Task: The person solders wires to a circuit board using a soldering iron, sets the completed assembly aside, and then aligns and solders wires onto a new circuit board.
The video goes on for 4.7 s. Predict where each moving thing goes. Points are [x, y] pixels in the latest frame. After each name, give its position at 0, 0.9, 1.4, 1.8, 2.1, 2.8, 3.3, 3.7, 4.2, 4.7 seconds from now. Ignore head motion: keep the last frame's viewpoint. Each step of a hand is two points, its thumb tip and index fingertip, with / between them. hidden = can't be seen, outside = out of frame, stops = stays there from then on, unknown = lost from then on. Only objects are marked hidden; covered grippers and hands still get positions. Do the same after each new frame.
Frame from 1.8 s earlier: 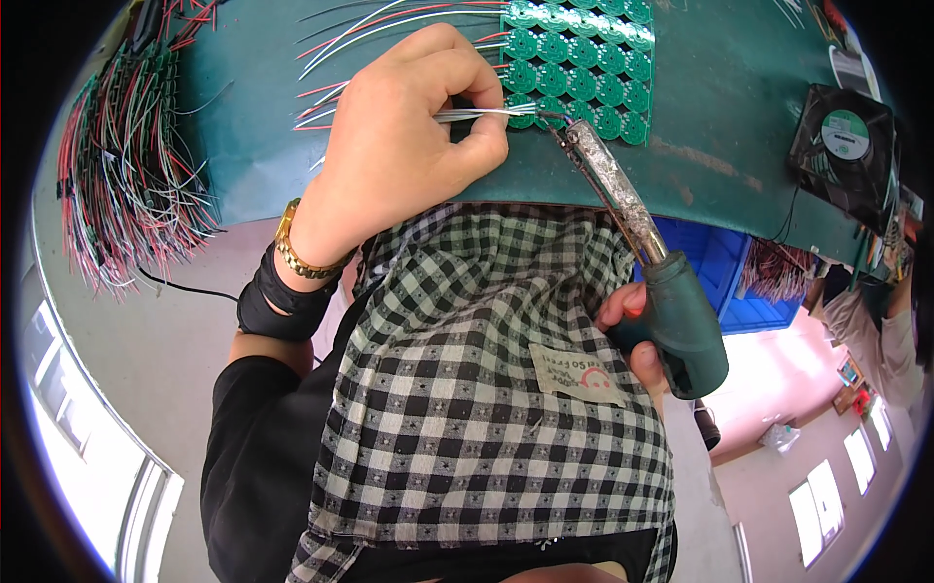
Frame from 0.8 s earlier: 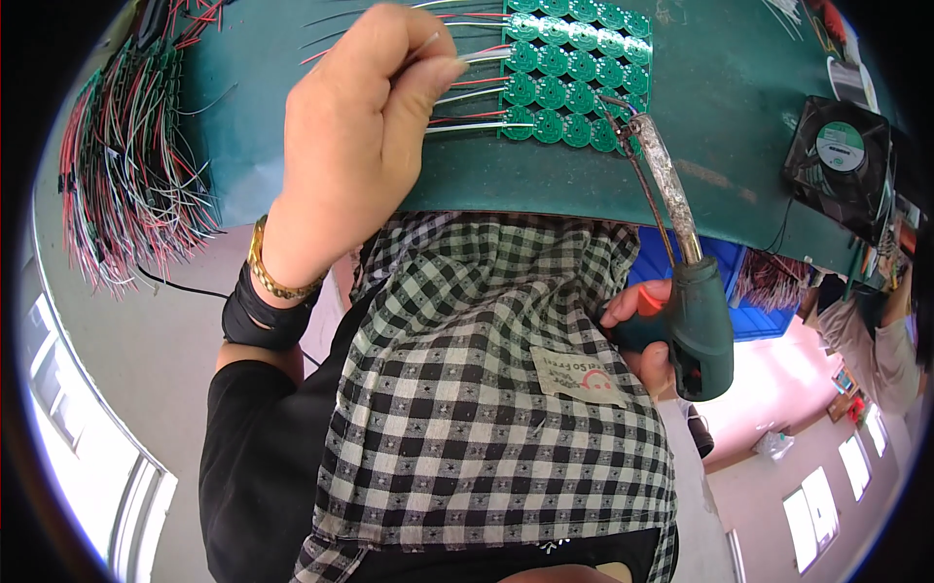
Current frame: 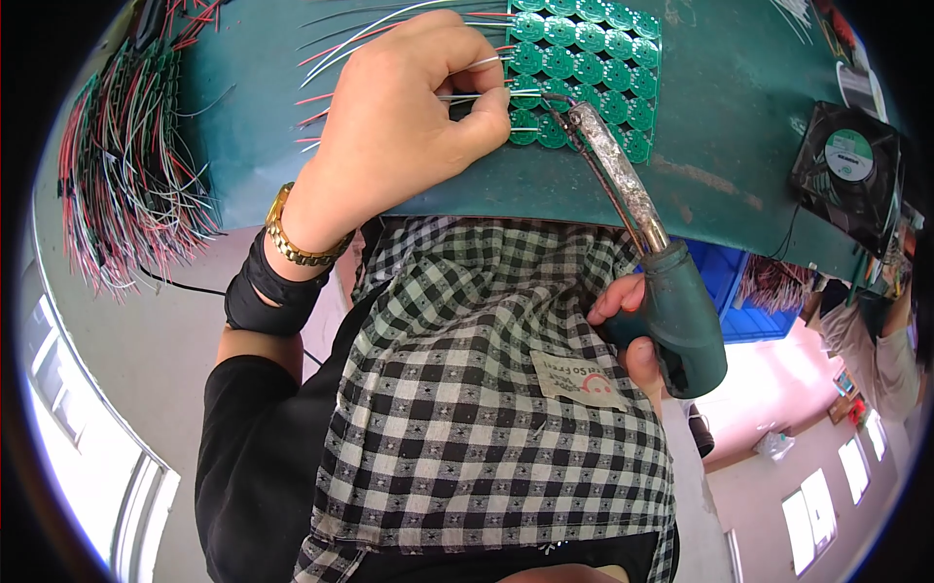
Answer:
green soldering gun: [665, 259] [678, 247] [671, 244] [699, 246] [709, 243] [675, 216] [680, 211] [707, 221] [733, 260] [712, 284]
white wire: [455, 96] [422, 129] stops
white wire: [474, 64] [459, 77] [459, 82] [455, 81] [425, 119] stops
white wire: [479, 61] [467, 48] [466, 52] [465, 50] [475, 7] [482, 40] [489, 47] [488, 48] [431, 53] [431, 53]
left hand: [491, 95]/[483, 93] [495, 70]/[481, 63] [493, 71]/[478, 67] [487, 71]/[476, 69] [471, 14]/[473, 2] [543, 29]/[534, 21] [523, 37]/[516, 28] [510, 37]/[507, 30] outside [784, 23]/[782, 12]
right hand: [632, 346]/[616, 292] [642, 334]/[618, 277] [632, 332]/[615, 279] [647, 334]/[636, 270] [648, 328]/[661, 252] [629, 307]/[627, 240] [644, 301]/[633, 238] [664, 312]/[668, 234] [685, 333]/[695, 266] [660, 348]/[672, 283]

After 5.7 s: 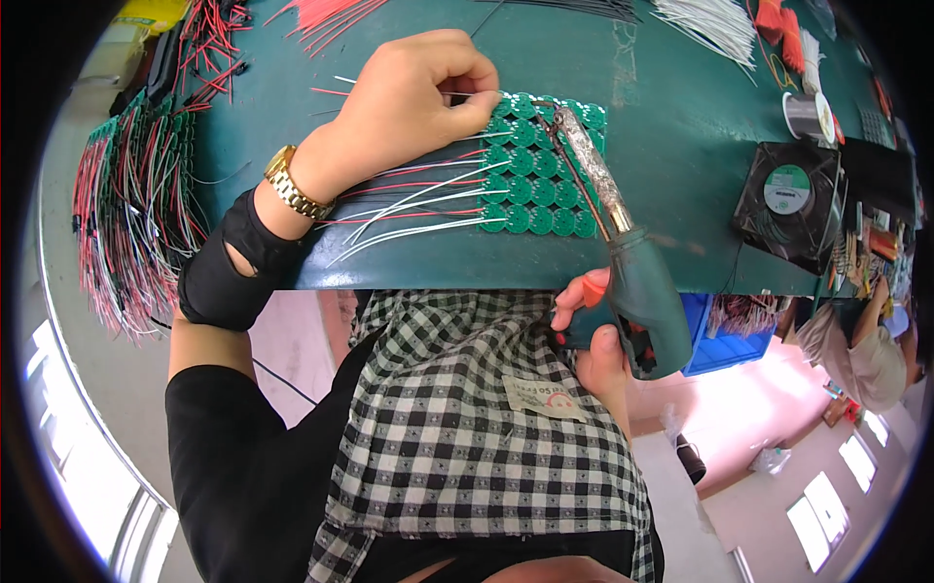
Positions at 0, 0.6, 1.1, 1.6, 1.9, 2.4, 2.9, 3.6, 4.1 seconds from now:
green soldering gun: [630, 248] [614, 244] [643, 259] [639, 260] [646, 256] [642, 253] [638, 261] [635, 268] [638, 275]
white wire: [438, 92] [434, 94] [438, 92] [441, 96] [412, 93] [402, 117] stops
red-black connector lead: hidden hidden hidden hidden hidden [225, 36] outside stops
left hand: [488, 95]/[482, 90] [490, 98]/[484, 95] [490, 99]/[488, 93] [495, 102]/[491, 94] [494, 101]/[486, 96] [238, 63]/[240, 47] [322, 13]/[323, 4] outside outside
right hand: [603, 334]/[587, 272] [578, 321]/[570, 287] [600, 340]/[601, 277] [601, 330]/[595, 272] [612, 341]/[608, 276] [608, 327]/[612, 263] [609, 329]/[608, 269] [605, 338]/[605, 277] [604, 348]/[597, 279]

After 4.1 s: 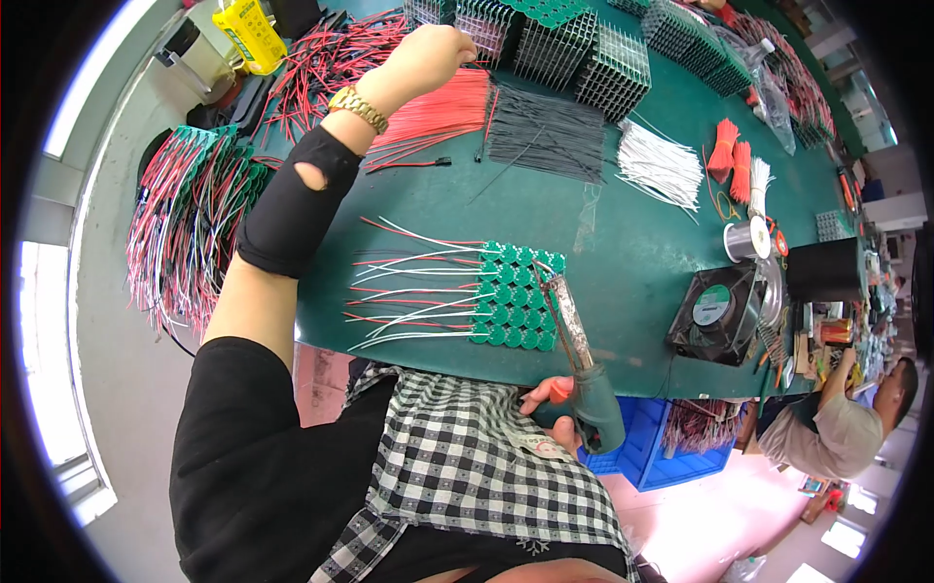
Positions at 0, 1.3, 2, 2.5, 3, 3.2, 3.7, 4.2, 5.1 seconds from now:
green soldering gun: [588, 373] [591, 385] [582, 344] [569, 344] [582, 349] [592, 349] [578, 347] stops
red-black connector lead: hidden [467, 203] [459, 242] [467, 246] [468, 245] stops
left hand: [471, 57]/[469, 54] [485, 199]/[484, 186] [478, 247]/[473, 243] [481, 244]/[476, 239] unknown
right hand: [561, 425]/[558, 378] [551, 419]/[560, 379] [555, 408]/[554, 362] [541, 404]/[541, 379] [551, 407]/[552, 369] [558, 410]/[560, 366] [549, 408]/[555, 368] [558, 403]/[557, 365] [559, 404]/[556, 367]

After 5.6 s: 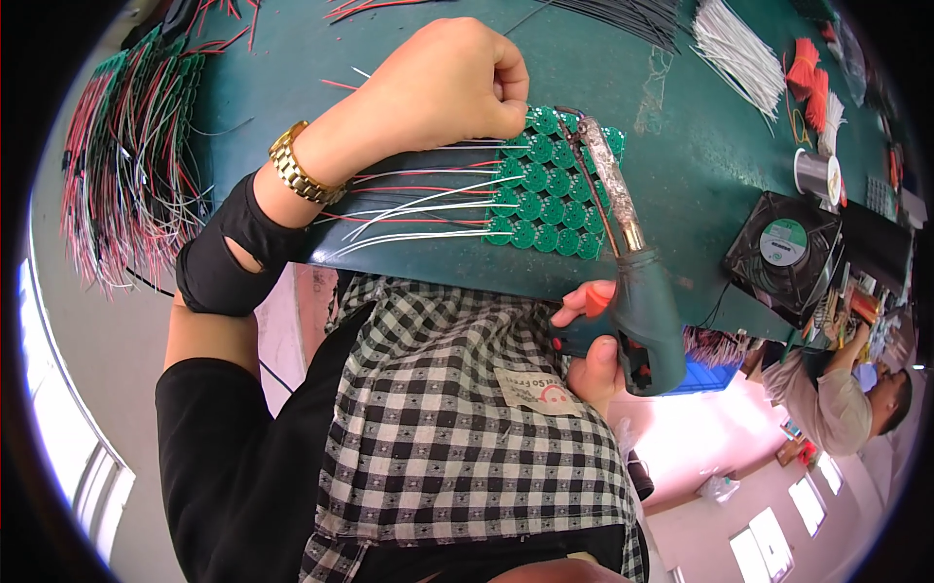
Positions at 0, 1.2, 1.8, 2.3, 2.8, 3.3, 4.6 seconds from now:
green soldering gun: [638, 259] [638, 245] [637, 244] [630, 246] [622, 292] [605, 280] [640, 305]
red-black connector lead: [489, 101] [462, 99] stops
red-black connector lead: [382, 4] outside [383, 25] [439, 27] [467, 124] [477, 134] [474, 122]
left hand: [506, 106]/[496, 99] [461, 0]/outside [374, 27]/[393, 8] [438, 33]/[445, 19] [493, 131]/[487, 122] [492, 130]/[489, 122] [500, 137]/[490, 126]
right hand: [603, 347]/[600, 277] [598, 320]/[600, 264] [597, 317]/[601, 264] [591, 322]/[600, 268] [579, 365]/[578, 303] [568, 356]/[570, 305] [591, 373]/[599, 309]

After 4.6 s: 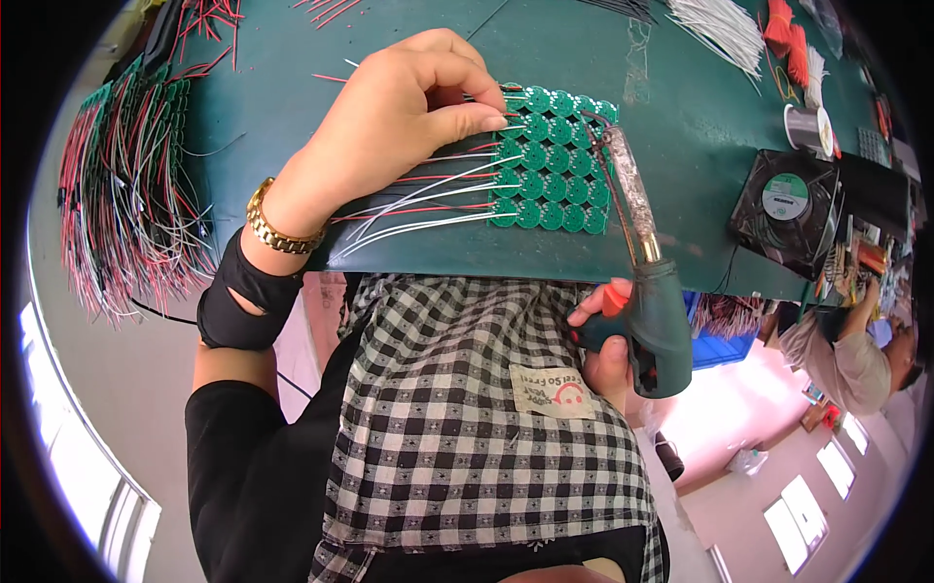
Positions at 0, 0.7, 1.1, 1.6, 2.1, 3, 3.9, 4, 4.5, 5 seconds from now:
green soldering gun: [654, 271] [618, 250] [649, 257] [647, 238] [640, 238] [633, 238] [620, 278] [610, 274] [637, 282] [625, 276]
red-black connector lead: [467, 105] [480, 113] [484, 114] [482, 110] [447, 132] stops
red-black connector lead: outside outside outside outside outside outside [469, 137] [467, 136] [474, 135] [472, 130]
left hand: [494, 118]/[483, 109] [491, 111]/[484, 105] [494, 111]/[487, 105] [489, 109]/[485, 103] outside outside [478, 135]/[473, 130] [482, 142]/[476, 132] [483, 133]/[476, 125] [485, 131]/[475, 126]
right hand: [614, 345]/[613, 281] [588, 326]/[583, 282] [619, 334]/[606, 275] [617, 314]/[613, 255] [614, 313]/[609, 252] [608, 311]/[601, 258] [598, 350]/[587, 301] [589, 346]/[581, 301] [606, 360]/[599, 292] [598, 358]/[590, 295]

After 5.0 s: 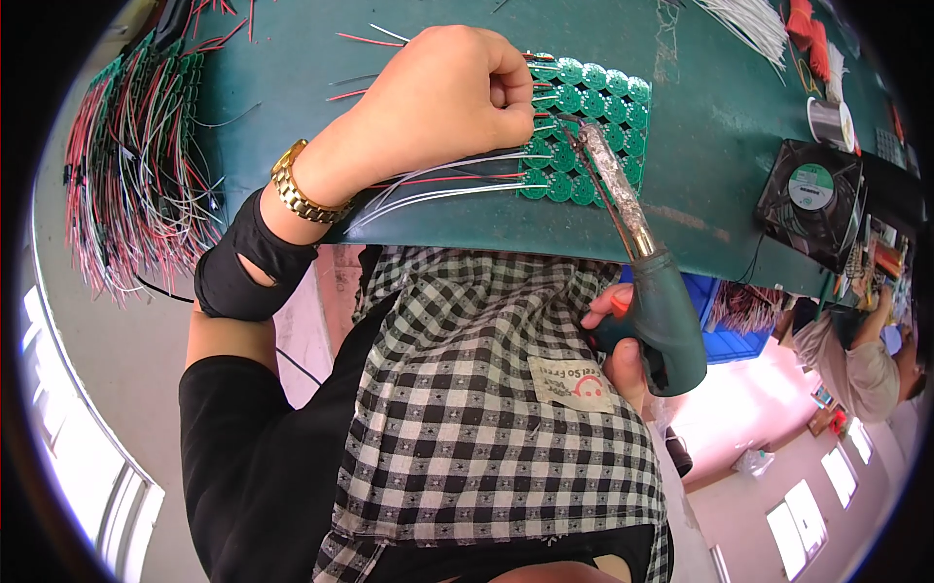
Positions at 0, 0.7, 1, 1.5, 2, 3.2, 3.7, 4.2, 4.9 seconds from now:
green soldering gun: [652, 264] [706, 268] [708, 254] [681, 222] [670, 222] [676, 240] [681, 282] [651, 284] [636, 275]
red-black connector lead: [496, 106] [521, 107] [524, 106] [469, 121] [469, 121] [469, 121] hidden hidden hidden
red-black connector lead: hidden hidden hidden outside outside outside [512, 84] [483, 139] [485, 136]
bunch of red-black connector leads: hidden hidden hidden outside outside [417, 7] stops
left hand: [509, 109]/[498, 103] [527, 106]/[520, 98] [538, 114]/[529, 109] outside outside outside [529, 83]/[543, 72] [504, 140]/[506, 136] [506, 137]/[509, 131]
right hand: [625, 349]/[615, 283] [662, 351]/[667, 280] [668, 333]/[671, 267] [657, 305]/[651, 238] [652, 302]/[645, 240] [649, 317]/[634, 241] [651, 353]/[649, 262] [635, 360]/[616, 297] [615, 350]/[608, 294]

